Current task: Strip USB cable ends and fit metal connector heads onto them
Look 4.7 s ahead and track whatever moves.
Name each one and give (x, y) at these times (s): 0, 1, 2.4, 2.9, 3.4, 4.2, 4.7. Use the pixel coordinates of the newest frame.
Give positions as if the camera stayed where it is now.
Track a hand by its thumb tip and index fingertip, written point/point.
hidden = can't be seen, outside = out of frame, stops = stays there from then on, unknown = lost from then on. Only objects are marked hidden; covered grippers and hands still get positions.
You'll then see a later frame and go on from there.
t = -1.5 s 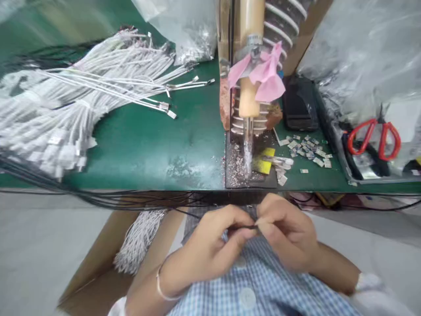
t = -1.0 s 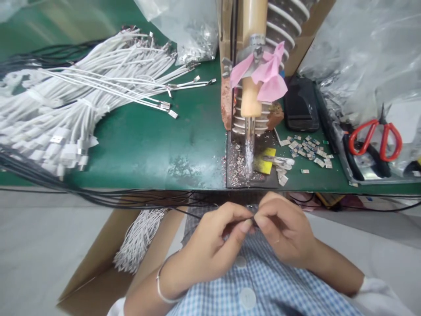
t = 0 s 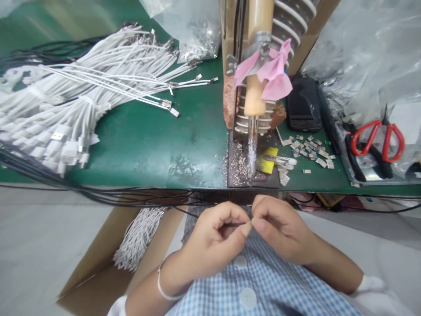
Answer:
black cable: (191, 213) (191, 215) (185, 218) (171, 248) (163, 271) (159, 238) (150, 222)
red-handled scissors: (380, 132) (380, 132) (372, 131) (284, 255) (237, 293) (219, 243) (206, 195)
left hand: (250, 227)/(245, 233) (253, 227)/(247, 225) (236, 221)/(238, 219) (225, 248)/(226, 243) (227, 278)/(226, 268) (209, 231)/(210, 231) (198, 181)/(201, 179)
right hand: (253, 225)/(258, 232) (260, 221)/(259, 228) (358, 135)/(379, 133) (286, 251)/(279, 242) (232, 315)/(251, 264) (217, 247)/(227, 239) (194, 198)/(195, 194)

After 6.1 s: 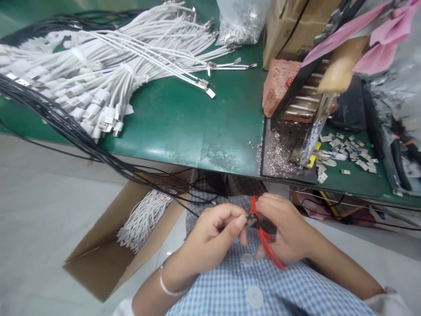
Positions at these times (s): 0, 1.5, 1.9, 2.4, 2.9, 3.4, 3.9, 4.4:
black cable: (192, 212) (192, 208) (191, 210) (191, 211) (193, 212) (193, 207) (191, 206) (183, 199)
red-handled scissors: (261, 226) (261, 225) (262, 223) (263, 224) (263, 224) (269, 230) (240, 207) (232, 197)
left hand: (248, 219)/(246, 239) (246, 219)/(247, 227) (246, 220)/(251, 226) (246, 221)/(250, 239) (245, 222)/(247, 243) (249, 218)/(247, 224) (228, 192)/(228, 204) (210, 200)/(212, 205)
right hand: (254, 261)/(264, 228) (246, 230)/(267, 228) (247, 246)/(262, 224) (247, 230)/(268, 225) (248, 227)/(268, 225) (266, 245)/(270, 241) (233, 195)/(230, 215) (228, 182)/(227, 207)

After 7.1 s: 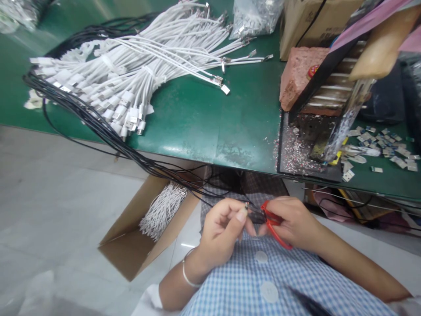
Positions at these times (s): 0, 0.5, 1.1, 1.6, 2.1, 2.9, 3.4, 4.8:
right hand: (255, 221)/(276, 227) (254, 225)/(277, 228) (255, 225)/(279, 227) (260, 232)/(283, 233) (259, 222)/(281, 226) (259, 222)/(282, 226) (258, 222)/(282, 225) (258, 229)/(279, 224)

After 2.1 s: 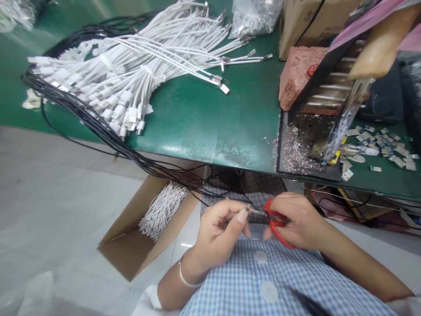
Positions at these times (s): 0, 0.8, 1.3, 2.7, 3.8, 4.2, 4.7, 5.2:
black cable: (203, 203) (202, 203) (203, 203) (204, 203) (196, 201) stops
red-handled scissors: (271, 219) (270, 219) (270, 218) (272, 220) (268, 213) stops
left hand: (245, 212)/(252, 217) (246, 214)/(250, 219) (246, 213)/(250, 218) (250, 215)/(254, 219) (240, 212)/(246, 223) (238, 205)/(244, 211) stops
right hand: (258, 221)/(281, 225) (258, 221)/(281, 225) (258, 221)/(281, 225) (258, 228)/(279, 223) (257, 214)/(274, 217) (258, 209)/(275, 215) stops

